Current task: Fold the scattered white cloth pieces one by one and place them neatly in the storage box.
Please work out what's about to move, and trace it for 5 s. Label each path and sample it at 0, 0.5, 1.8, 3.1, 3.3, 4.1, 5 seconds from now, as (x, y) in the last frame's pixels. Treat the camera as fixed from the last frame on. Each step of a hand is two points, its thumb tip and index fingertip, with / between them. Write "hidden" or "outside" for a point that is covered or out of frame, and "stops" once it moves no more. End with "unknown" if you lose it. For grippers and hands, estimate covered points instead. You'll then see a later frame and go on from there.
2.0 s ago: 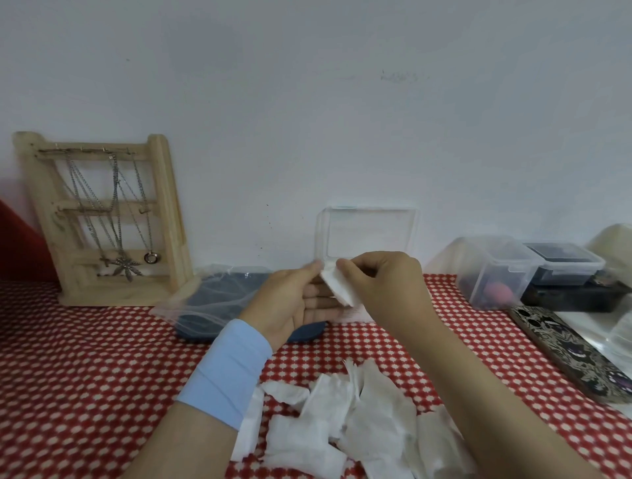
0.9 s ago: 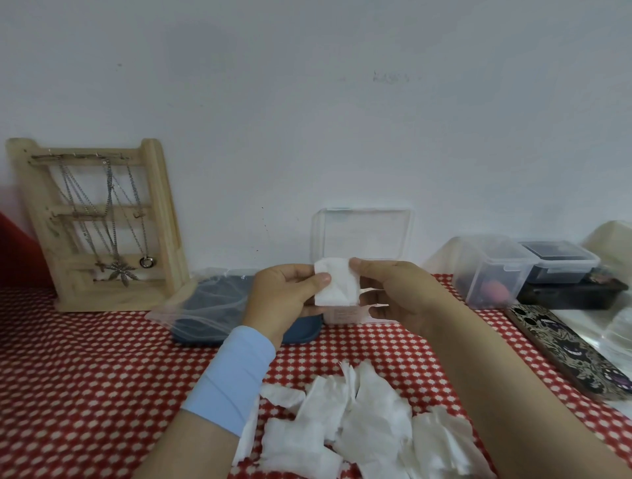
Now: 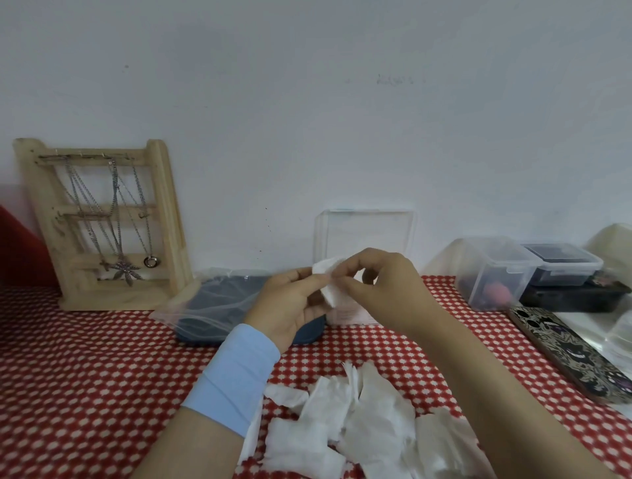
folded white cloth stack: (331, 279) (334, 274) (339, 280) (317, 290) (321, 290) (322, 290) (333, 299)
small white cloth piece: (352, 379) (352, 379) (352, 379) (350, 380) (342, 323) (337, 281) (346, 292)
left hand: (328, 274)/(335, 272) (328, 269)/(330, 267) (328, 277)/(336, 276) (311, 287)/(318, 283) (317, 290)/(325, 287) (323, 275)/(328, 276) (329, 275)/(333, 282)
right hand: (339, 276)/(334, 272) (342, 267)/(329, 275) (345, 269)/(344, 268) (349, 362)/(339, 362) (351, 309)/(341, 315) (344, 282)/(345, 282) (340, 293)/(338, 259)

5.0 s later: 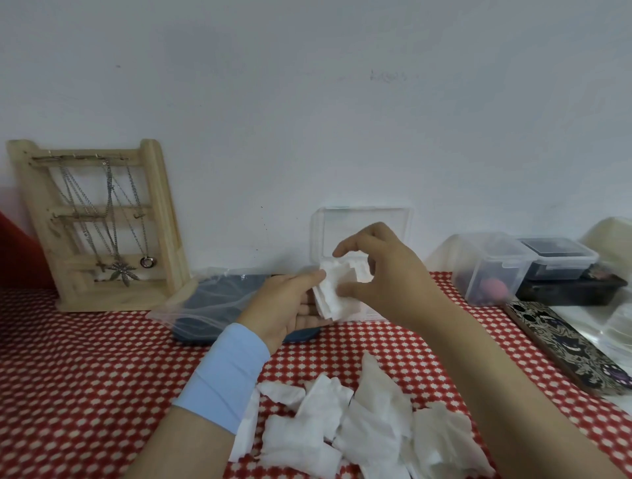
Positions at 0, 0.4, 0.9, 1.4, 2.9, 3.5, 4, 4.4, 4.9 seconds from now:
folded white cloth stack: (329, 296) (328, 294) (332, 283) (314, 284) (309, 270) (313, 301) (338, 297) (334, 295) (290, 272)
thin white cloth piece: (378, 386) (378, 386) (378, 386) (378, 386) (342, 294) (386, 319) (345, 294) (340, 294) hidden
white cloth square: hidden hidden hidden hidden (341, 314) (329, 332) (342, 357) (342, 357) (341, 367)
left hand: (325, 272)/(329, 280) (320, 276)/(325, 285) (322, 264)/(330, 271) (315, 289)/(313, 277) (330, 286)/(323, 269) (316, 303)/(319, 300) (331, 283)/(340, 293) (343, 298)/(344, 295) (289, 282)/(290, 273)
right hand: (335, 290)/(332, 256) (343, 273)/(349, 273) (338, 273)/(349, 280) (345, 311)/(367, 323) (345, 289)/(339, 272) (380, 307)/(357, 278) (343, 280)/(338, 239) (332, 276)/(326, 236) (340, 362)/(315, 340)

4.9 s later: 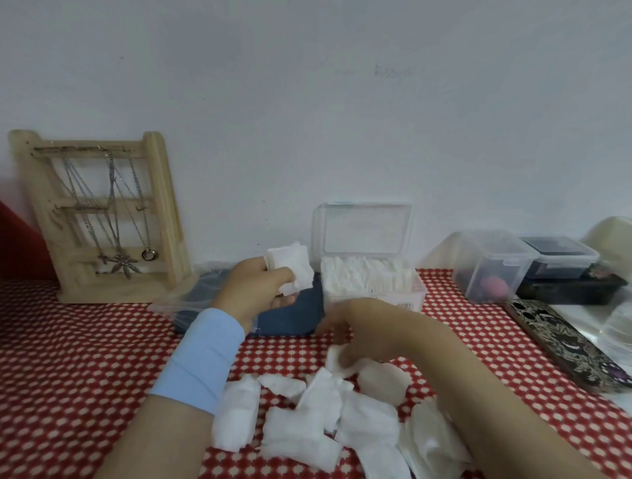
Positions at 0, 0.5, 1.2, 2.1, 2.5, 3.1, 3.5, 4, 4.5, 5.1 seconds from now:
folded white cloth stack: (291, 267) (319, 285) (340, 280) (322, 279) (326, 287) (336, 283) (336, 284) (341, 278) stops
white cloth square: (342, 361) (330, 276) (341, 279) hidden hidden hidden hidden hidden hidden hidden
crumpled white cloth square: (384, 381) (384, 381) (384, 381) (350, 317) (349, 275) (345, 277) (341, 281) (344, 274) (345, 272) (344, 279)
left hand: (290, 277)/(292, 267) (320, 285)/(325, 279) (344, 291)/(343, 272) (317, 278)/(320, 279) (329, 280)/(333, 279) (330, 276)/(339, 277) (328, 261)/(339, 271) (324, 259)/(340, 270) (323, 261)/(332, 274) (342, 289)/(342, 274)
right hand: (340, 356)/(316, 334) (333, 273)/(339, 272) (342, 267)/(339, 271) (352, 317)/(340, 309) (358, 272)/(345, 273) (354, 258)/(349, 256) (343, 260)/(341, 249) (344, 249)/(339, 240) (355, 248)/(352, 240) (345, 253)/(351, 239)

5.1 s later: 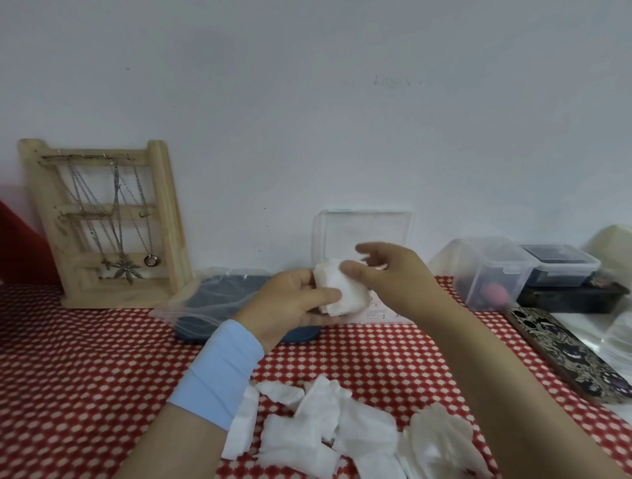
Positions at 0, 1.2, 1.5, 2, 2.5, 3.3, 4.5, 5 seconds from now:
folded white cloth stack: (341, 287) (389, 266) (374, 278) (370, 281) (365, 282) (366, 282) hidden hidden
white cloth pad stack: (440, 440) (440, 440) (440, 440) (440, 440) (440, 440) (440, 440) (419, 437) (397, 348)
left hand: (341, 296)/(341, 281) (379, 283)/(366, 289) (359, 292)/(353, 285) (360, 290)/(365, 280) (362, 290)/(363, 278) (359, 293)/(351, 263) (395, 471)/(376, 424) (358, 331)/(361, 299)
right hand: (344, 261)/(350, 247) (396, 261)/(394, 260) (379, 276)/(378, 278) (383, 291)/(392, 276) (386, 289)/(391, 283) (384, 276)/(382, 286) (418, 444)/(398, 405) (395, 336)/(371, 317)

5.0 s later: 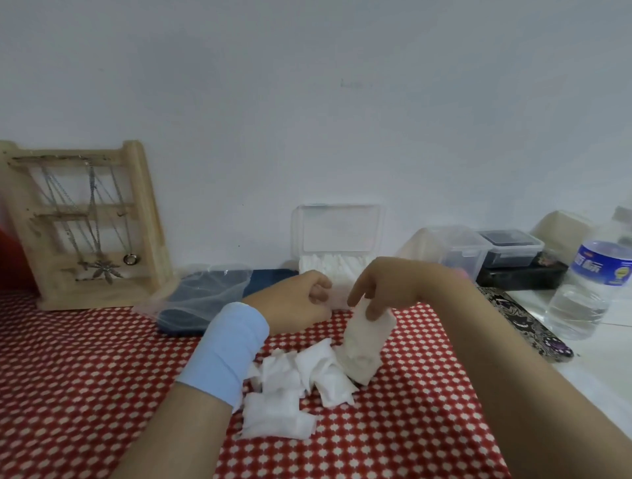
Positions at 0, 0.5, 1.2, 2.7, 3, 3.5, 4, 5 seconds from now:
white cloth pad stack: (369, 328) (329, 278) (328, 271) (311, 277) (308, 277) (315, 275) (321, 265) (310, 275)
white cloth square: (359, 361) (359, 361) (359, 361) (359, 356) (342, 300) (329, 258) (324, 261) hidden
white cloth square: hidden hidden hidden hidden (357, 359) (357, 359) (357, 359) (348, 339)
left hand: (332, 312)/(335, 285) (316, 289)/(323, 278) (311, 259)/(320, 268) (306, 269)/(310, 271) (305, 271)/(309, 271) (308, 257)/(315, 262) (309, 248)/(319, 256) (303, 264)/(306, 267)
right hand: (366, 316)/(344, 301) (334, 274)/(331, 272) (328, 261)/(335, 261) (345, 341)/(342, 330) (340, 290)/(335, 288) (329, 250)/(333, 253) (322, 253)/(328, 254) (350, 336)/(343, 318)

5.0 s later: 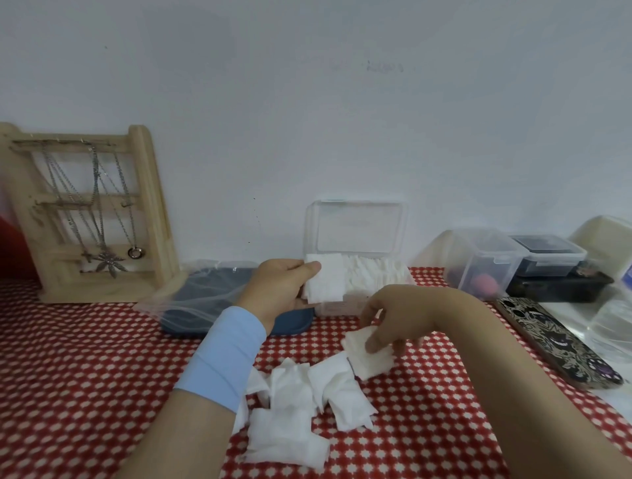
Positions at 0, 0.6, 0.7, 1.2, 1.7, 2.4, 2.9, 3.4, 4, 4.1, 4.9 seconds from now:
white cloth pad stack: (326, 278) (327, 283) (326, 282) (338, 296) (344, 291) (320, 280) (328, 283) (347, 278) (338, 277) (338, 285) (352, 281)
white cloth square: (367, 353) (366, 345) (368, 316) (346, 289) (351, 292) hidden hidden hidden hidden hidden hidden
off-white cloth square: hidden (366, 361) (366, 361) (366, 361) (366, 361) (369, 361) (353, 271) (355, 274) (364, 255) (362, 260) (357, 277)
left hand: (319, 265)/(322, 269) (320, 267)/(325, 272) (319, 266)/(325, 275) (333, 271)/(340, 280) (346, 306)/(349, 287) (315, 275)/(317, 273) (331, 269)/(341, 270) (337, 250)/(345, 266) (322, 259)/(327, 266) (327, 261)/(332, 269) (347, 292)/(337, 257)
right hand: (369, 348)/(360, 326) (359, 326)/(352, 328) (357, 299)/(353, 307) (338, 277)/(341, 277) (335, 269)/(345, 260) (356, 365)/(350, 344) (352, 264)/(347, 254) (347, 267)/(350, 250) (366, 244)/(373, 246) (359, 252)/(366, 248) (355, 274)/(345, 252)

